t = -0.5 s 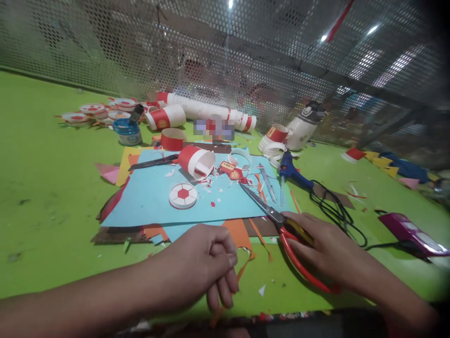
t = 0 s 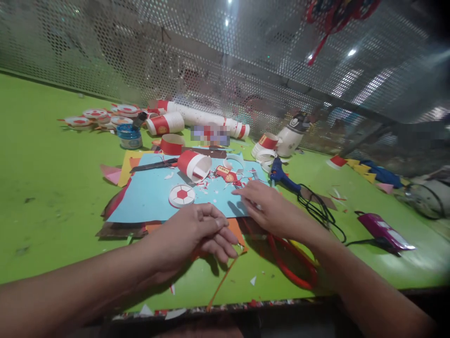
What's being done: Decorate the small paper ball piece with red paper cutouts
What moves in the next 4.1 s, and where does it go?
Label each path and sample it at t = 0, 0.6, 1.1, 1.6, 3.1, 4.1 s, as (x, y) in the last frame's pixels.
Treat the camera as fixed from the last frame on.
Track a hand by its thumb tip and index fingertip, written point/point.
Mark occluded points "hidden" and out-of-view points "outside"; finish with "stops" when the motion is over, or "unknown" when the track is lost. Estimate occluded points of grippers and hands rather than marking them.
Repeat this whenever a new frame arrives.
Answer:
left hand: (231, 221)/(227, 226) (223, 214)/(227, 222) (239, 238)/(233, 244) (246, 242)/(235, 251) (241, 262)/(233, 275) (238, 214)/(227, 230)
right hand: (246, 203)/(233, 200) (230, 208)/(215, 207) (231, 206)/(214, 202) (234, 204)/(218, 201) (243, 186)/(248, 197) (266, 172)/(268, 180)

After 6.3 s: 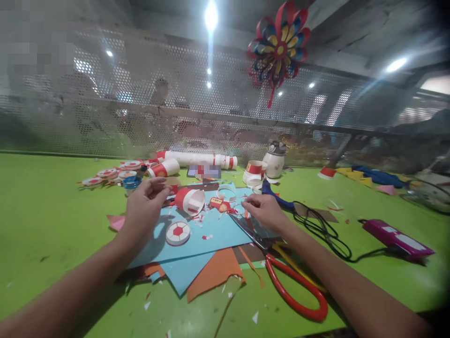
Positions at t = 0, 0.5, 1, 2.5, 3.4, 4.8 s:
cut-open red and white paper cup: (190, 201) (190, 201) (189, 203) (225, 182) (237, 183) (234, 183)
left hand: (174, 187)/(169, 180) (169, 190)/(167, 183) (168, 190)/(166, 182) (164, 194)/(165, 181) (127, 175)/(119, 158) (161, 188)/(160, 178)
right hand: (243, 203)/(244, 210) (228, 193)/(228, 199) (201, 200)/(204, 193) (235, 179)/(241, 182) (248, 182)/(252, 184) (201, 204)/(195, 202)

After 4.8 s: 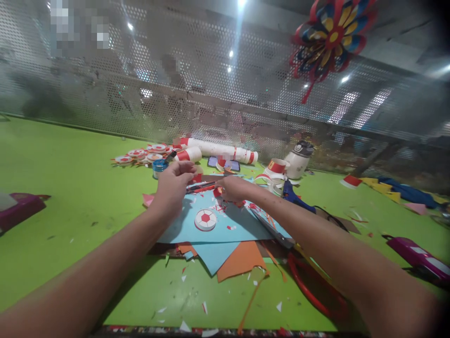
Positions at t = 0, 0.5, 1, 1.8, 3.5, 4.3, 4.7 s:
large scissors with red and yellow handles: (290, 247) (290, 247) (290, 247) (290, 247) hidden (304, 244) (300, 217)
red paper piece with gold emblem: (219, 192) (221, 188) (231, 171) (238, 188) (233, 185) (226, 178) (250, 193)
left hand: (196, 177)/(196, 167) (200, 178)/(199, 169) (215, 184)/(213, 181) (230, 194)/(222, 195) (224, 193)/(219, 192) (215, 185)/(213, 183) (229, 191)/(230, 189)
right hand: (224, 195)/(217, 193) (225, 193)/(220, 189) (226, 181)/(229, 172) (240, 202)/(234, 178) unknown

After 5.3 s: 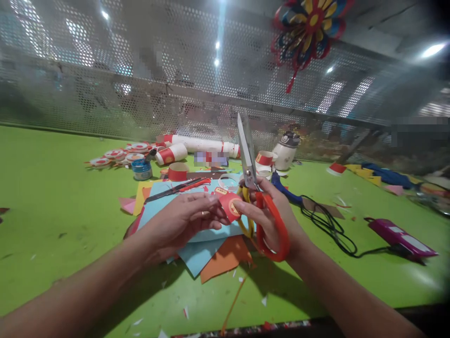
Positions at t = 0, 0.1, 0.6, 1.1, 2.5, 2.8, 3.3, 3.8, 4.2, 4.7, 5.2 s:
large scissors with red and yellow handles: (252, 183) (252, 182) (249, 187) (239, 228) (236, 237) (239, 236) (238, 236) (239, 238) stops
red paper piece with gold emblem: (229, 205) (229, 202) (213, 179) (214, 176) (215, 177) (215, 178) (216, 178) (216, 178) (216, 179) (219, 182) (218, 182)
left hand: (222, 200)/(225, 209) (227, 207)/(226, 213) (209, 187)/(205, 190) (207, 182)/(203, 187) (208, 184)/(204, 190) stops
right hand: (234, 204)/(242, 186) (234, 203)/(242, 184) (242, 200)/(246, 197) (242, 243)/(244, 238) (238, 244)/(238, 239) (240, 244)/(236, 240) (240, 242)/(235, 241) (238, 244)/(234, 244) (237, 245)/(233, 248) (237, 248)/(234, 247) (235, 245)/(232, 244)

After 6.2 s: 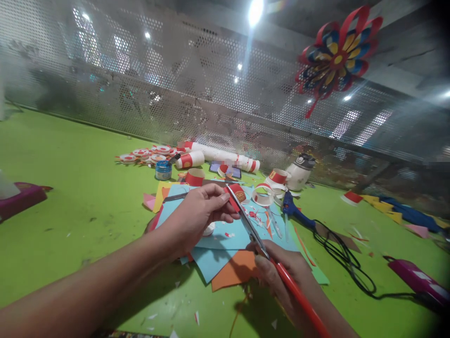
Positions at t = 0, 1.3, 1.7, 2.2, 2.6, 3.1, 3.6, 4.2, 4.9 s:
large scissors with red and yellow handles: (262, 250) (271, 204) (272, 206) (307, 282) (295, 289) (295, 293) stops
red paper piece with gold emblem: (238, 193) hidden (230, 218) stops
narrow red paper strip: hidden (246, 230) (236, 215) (230, 228) (234, 239) stops
left hand: (233, 195)/(228, 202) (249, 223)/(250, 231) (243, 214)/(236, 219) (238, 232)/(232, 238) (239, 240)/(238, 249) stops
right hand: (253, 256)/(247, 255) (257, 221)/(254, 207) (261, 219)/(257, 207) (301, 300)/(281, 275) (296, 318)/(282, 285) (300, 322)/(278, 284) (302, 326)/(283, 289) (299, 317)/(284, 282) (295, 328)/(280, 291)

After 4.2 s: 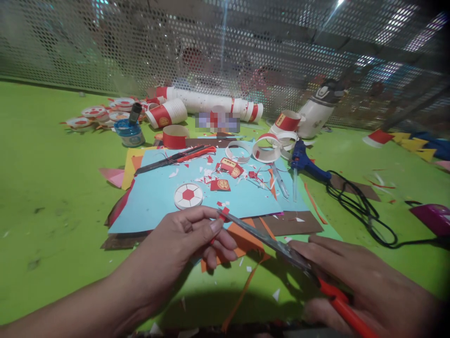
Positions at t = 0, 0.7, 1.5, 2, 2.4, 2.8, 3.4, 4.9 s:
large scissors with red and yellow handles: (302, 264) (302, 265) (296, 259) (309, 271) (303, 269) (303, 268) (304, 271) (299, 269)
right hand: (305, 292)/(288, 254) (299, 303)/(283, 260) (293, 291)/(282, 264) (318, 312)/(295, 263) (314, 312)/(291, 265) (309, 308)/(288, 262) (302, 310)/(283, 262) (304, 312)/(281, 259)

